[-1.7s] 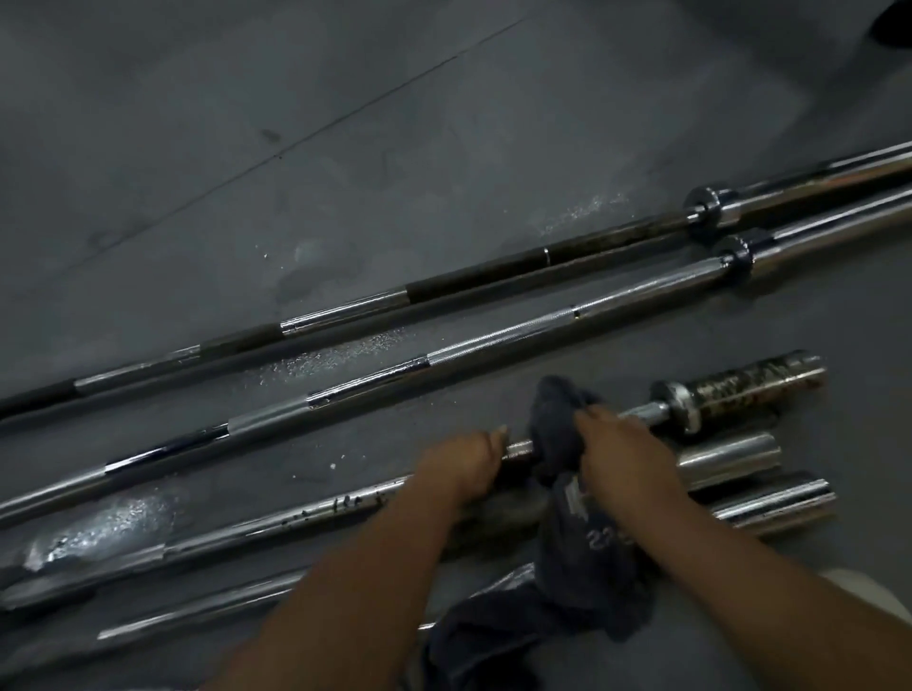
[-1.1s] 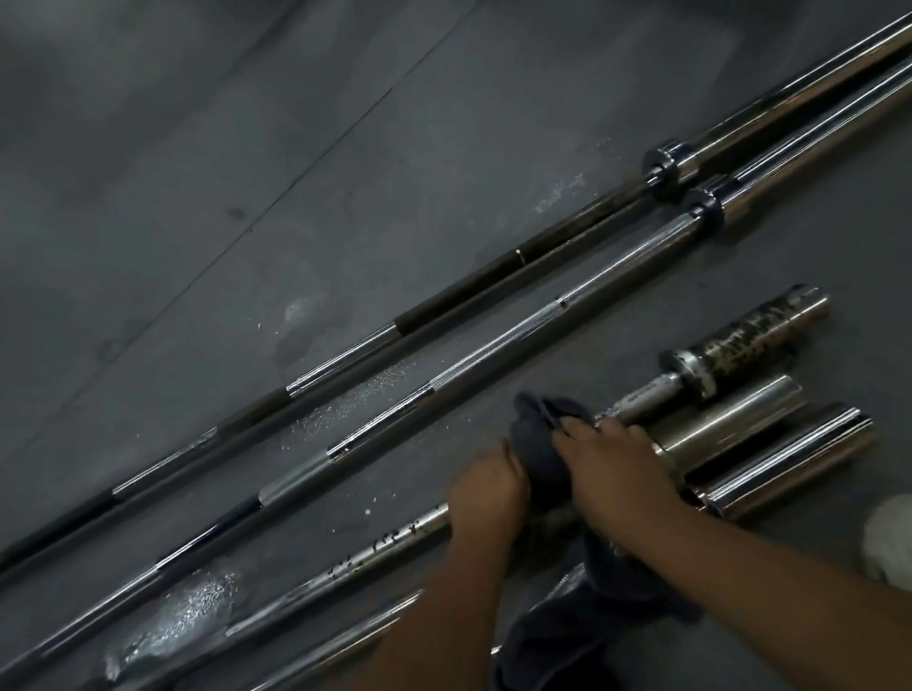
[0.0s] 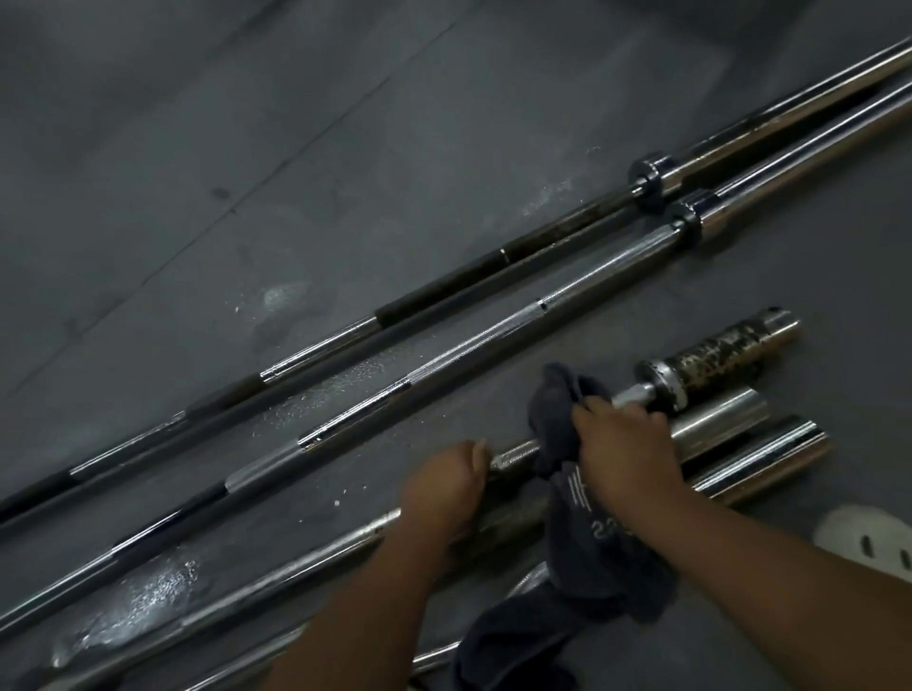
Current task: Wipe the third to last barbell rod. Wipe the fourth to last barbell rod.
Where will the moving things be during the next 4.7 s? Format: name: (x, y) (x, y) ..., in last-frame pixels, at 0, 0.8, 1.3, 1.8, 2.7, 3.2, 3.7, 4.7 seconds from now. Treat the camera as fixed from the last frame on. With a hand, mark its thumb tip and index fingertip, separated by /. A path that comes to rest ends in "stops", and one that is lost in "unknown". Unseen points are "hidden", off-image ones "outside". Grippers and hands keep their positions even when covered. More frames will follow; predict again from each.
dark gray towel: (577, 541) outside outside (823, 357) (651, 342) (659, 334) (667, 338) (653, 339)
short barbell with worn sleeves: (314, 561) (401, 457) stops
long chrome barbell: (262, 464) (262, 464) (262, 464) (262, 464) (287, 444) (310, 444) (309, 438) (294, 445)
left hand: (483, 444)/(477, 469) outside outside/(855, 662) (566, 358)/(557, 360) (536, 329)/(513, 313) (555, 323)/(523, 335) (554, 340)/(522, 335) (554, 332)/(522, 332)
right hand: (578, 443)/(574, 423) outside/(773, 432) unknown

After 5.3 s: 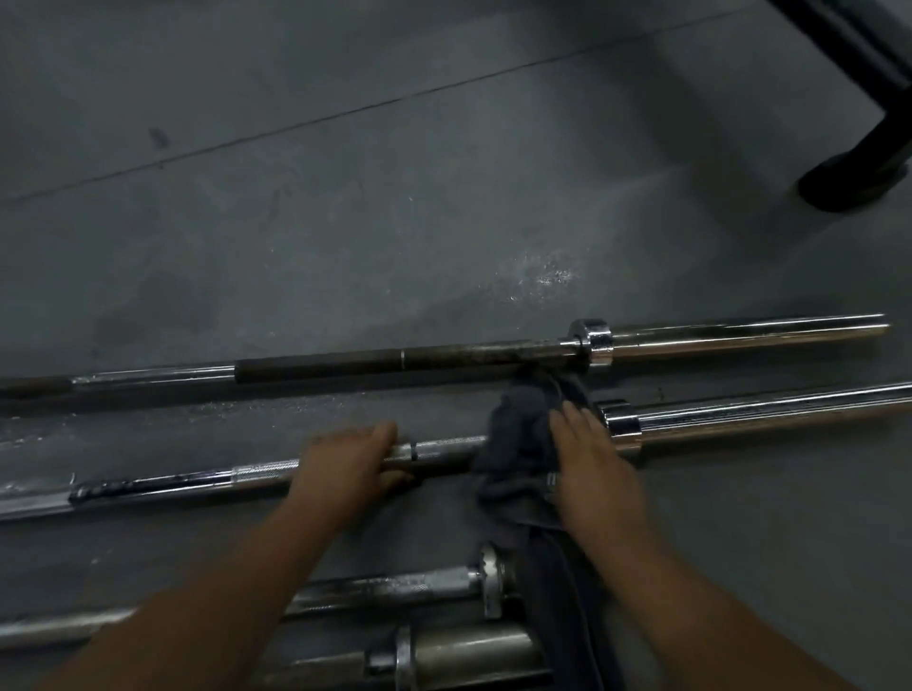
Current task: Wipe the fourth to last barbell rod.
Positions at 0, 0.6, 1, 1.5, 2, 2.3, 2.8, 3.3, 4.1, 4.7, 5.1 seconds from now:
dark gray towel: (534, 520) (457, 469) (457, 474) (540, 522) (482, 479) (531, 521) (521, 523) (509, 524) (442, 421) (530, 516) (530, 517)
long chrome barbell: (36, 503) (43, 502) (32, 506) (27, 509) (36, 510) (39, 510) (24, 506) outside (9, 507) (35, 500) (27, 495)
left hand: (405, 478)/(384, 450) (420, 490)/(391, 474) (424, 479)/(397, 457) (405, 477)/(385, 453) (426, 474)/(388, 456) (426, 476)/(393, 452) (428, 470)/(403, 449) (414, 521)/(389, 430) (394, 498)/(387, 453) (392, 499)/(380, 472) (404, 469)/(386, 448)
right hand: (559, 468)/(549, 405) (455, 453)/(473, 442) (476, 456)/(468, 431) (575, 464)/(556, 421) (503, 465)/(487, 423) (558, 474)/(544, 421) (504, 467)/(526, 419) (507, 507)/(526, 416) (419, 482)/(443, 433) (549, 423)/(552, 439) (554, 454)/(541, 434)

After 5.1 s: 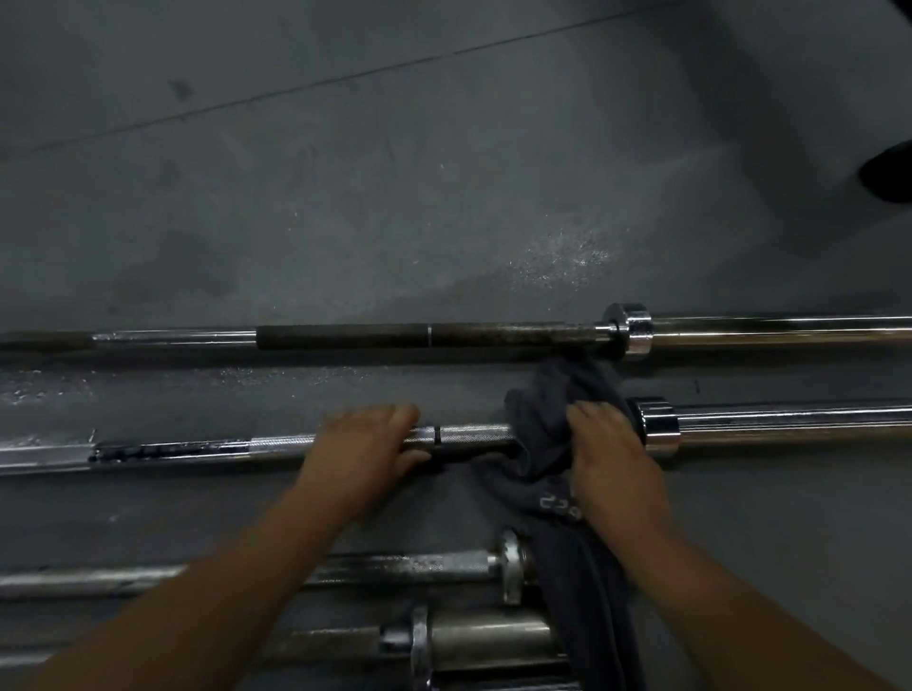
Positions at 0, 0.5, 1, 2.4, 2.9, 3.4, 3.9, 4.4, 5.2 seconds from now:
dark gray towel: (553, 506) (560, 499) (558, 509) outside outside outside outside (379, 569) (391, 514)
long chrome barbell: (46, 456) (44, 455) (41, 471) (30, 477) (30, 477) (30, 477) (30, 477) (30, 477) (24, 473)
left hand: (424, 449)/(407, 426) (436, 410)/(417, 424) (436, 504)/(414, 433) outside/(135, 600) outside outside/(21, 619) outside/(6, 557) (167, 562)/(157, 469) (216, 551)/(241, 467)
right hand: (581, 442)/(568, 421) (577, 440)/(578, 413) (569, 436)/(577, 440) outside outside (326, 674)/(273, 605) (302, 663)/(268, 592) (391, 457)/(398, 432) (415, 499)/(437, 434)

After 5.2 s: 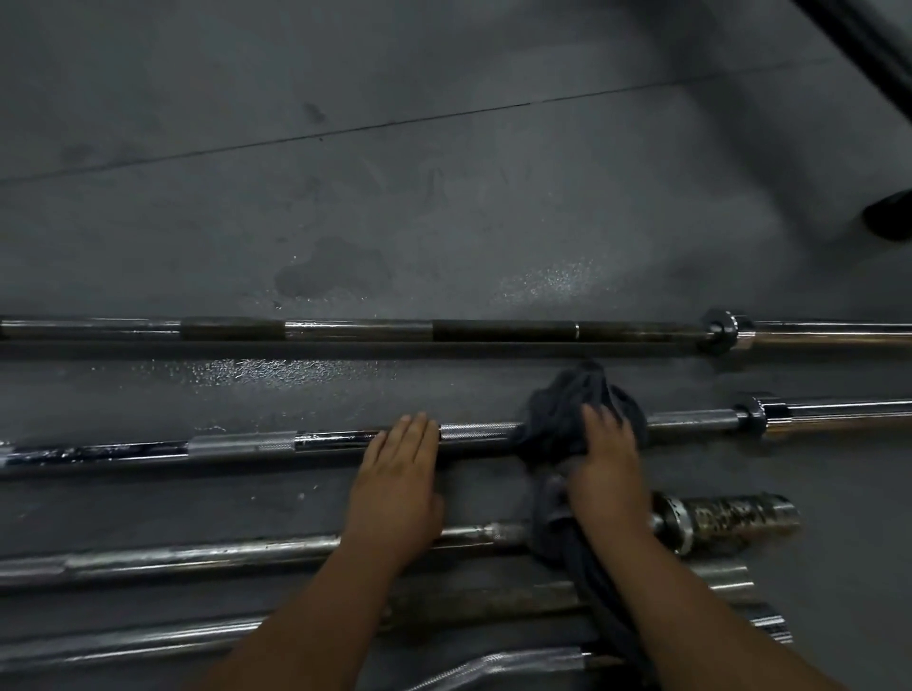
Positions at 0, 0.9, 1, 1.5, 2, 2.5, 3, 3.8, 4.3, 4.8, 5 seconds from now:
dark gray towel: (556, 484) (527, 487) (501, 479) (492, 426) (490, 426) (502, 433) (480, 413) (481, 415) (540, 477) (535, 411) (500, 425)
long chrome barbell: (242, 445) (243, 442) (242, 443) (228, 447) (213, 449) (204, 449) (231, 441) (235, 439) (230, 441) (229, 446) (233, 439)
left hand: (424, 515)/(424, 443) (442, 477)/(433, 411) (436, 481)/(431, 415) (361, 472)/(401, 432) (345, 466)/(335, 430) (307, 461)/(290, 434) (303, 462)/(302, 448) (292, 456)/(299, 441) (303, 453)/(276, 437) (300, 470)/(281, 441) (296, 459)/(272, 435)
right hand: (581, 468)/(590, 413) (487, 435)/(474, 404) (488, 440)/(476, 404) (515, 483)/(500, 408) (505, 483)/(493, 407) (524, 469)/(528, 403) (468, 478)/(457, 407) (479, 470)/(486, 410) (547, 418)/(548, 411) (503, 437)/(511, 423) (515, 441)/(513, 413)

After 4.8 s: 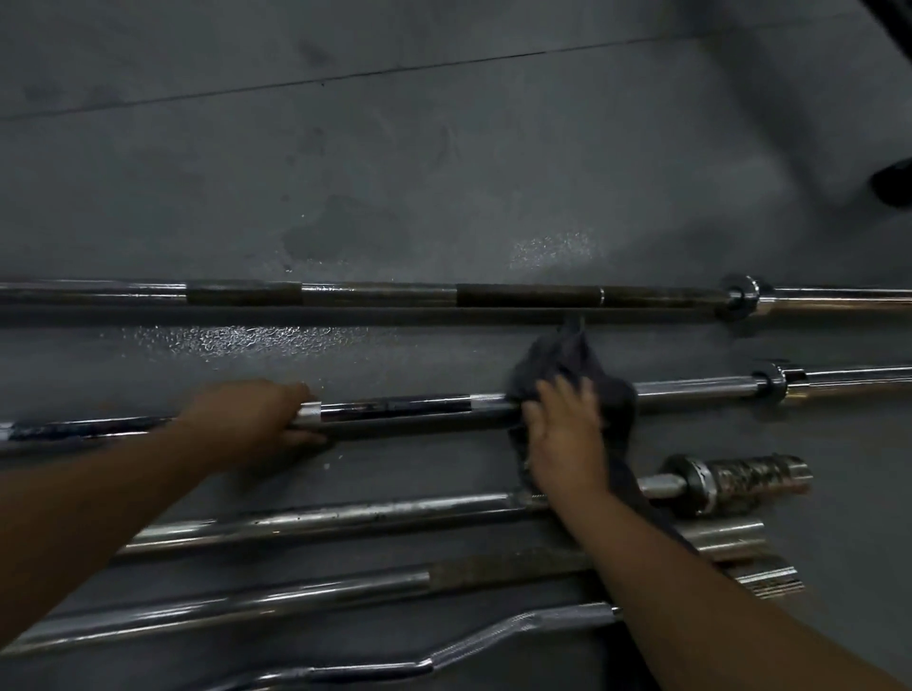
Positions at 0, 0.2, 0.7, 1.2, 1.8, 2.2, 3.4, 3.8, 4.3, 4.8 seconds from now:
dark gray towel: (563, 378) (526, 392) (548, 394) (570, 447) (523, 396) (542, 400) (615, 452) (608, 503) (600, 507) (522, 459)
long chrome barbell: (249, 417) (253, 410) (251, 423) (251, 420) (253, 419) (255, 410) (271, 429) stops
left hand: (324, 441)/(300, 411) (319, 429)/(292, 405) (316, 434)/(286, 410) (310, 438)/(284, 410) (313, 446)/(298, 419) (296, 437)/(296, 419) (289, 498)/(286, 343) (159, 672)/(143, 422) outside/(219, 499) (244, 482)/(259, 415)
right hand: (532, 404)/(536, 391) (544, 408)/(538, 381) (560, 403)/(563, 392) (577, 399)/(574, 385) (552, 415)/(543, 390) (565, 400)/(562, 378) (659, 443)/(622, 386) (668, 493)/(628, 429) (661, 492)/(627, 426) (557, 416)/(548, 380)

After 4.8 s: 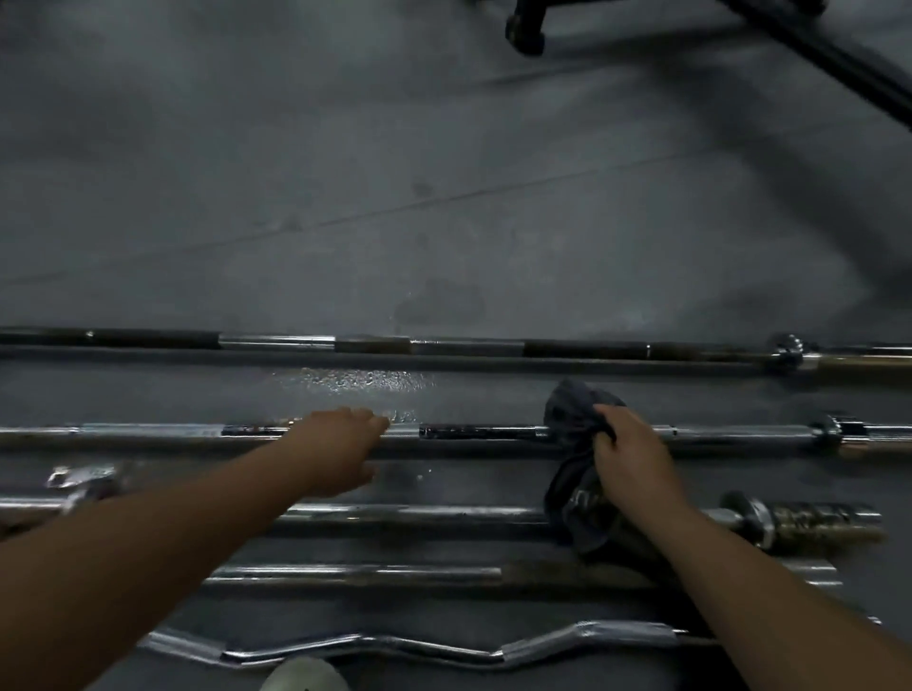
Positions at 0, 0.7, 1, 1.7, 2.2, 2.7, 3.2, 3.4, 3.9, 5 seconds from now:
dark gray towel: (577, 470) (520, 417) (469, 422) (525, 490) (524, 481) (531, 475) (470, 414) (525, 454) (496, 419) (490, 419)
left hand: (374, 464)/(384, 423) (394, 453)/(390, 429) (410, 447)/(402, 433) (408, 450)/(395, 431) (413, 447)/(401, 437) (401, 442)/(400, 438) (400, 453)/(400, 443) (393, 447)/(395, 425) (415, 447)/(398, 428) (414, 406)/(395, 425)
right hand: (603, 434)/(596, 408) (530, 447)/(524, 426) (496, 445)/(482, 421) (452, 460)/(438, 418) (441, 462)/(420, 416) (465, 462)/(442, 413) (478, 437)/(492, 415) (549, 433)/(540, 427) (508, 460)/(502, 404) (500, 445)/(503, 412)

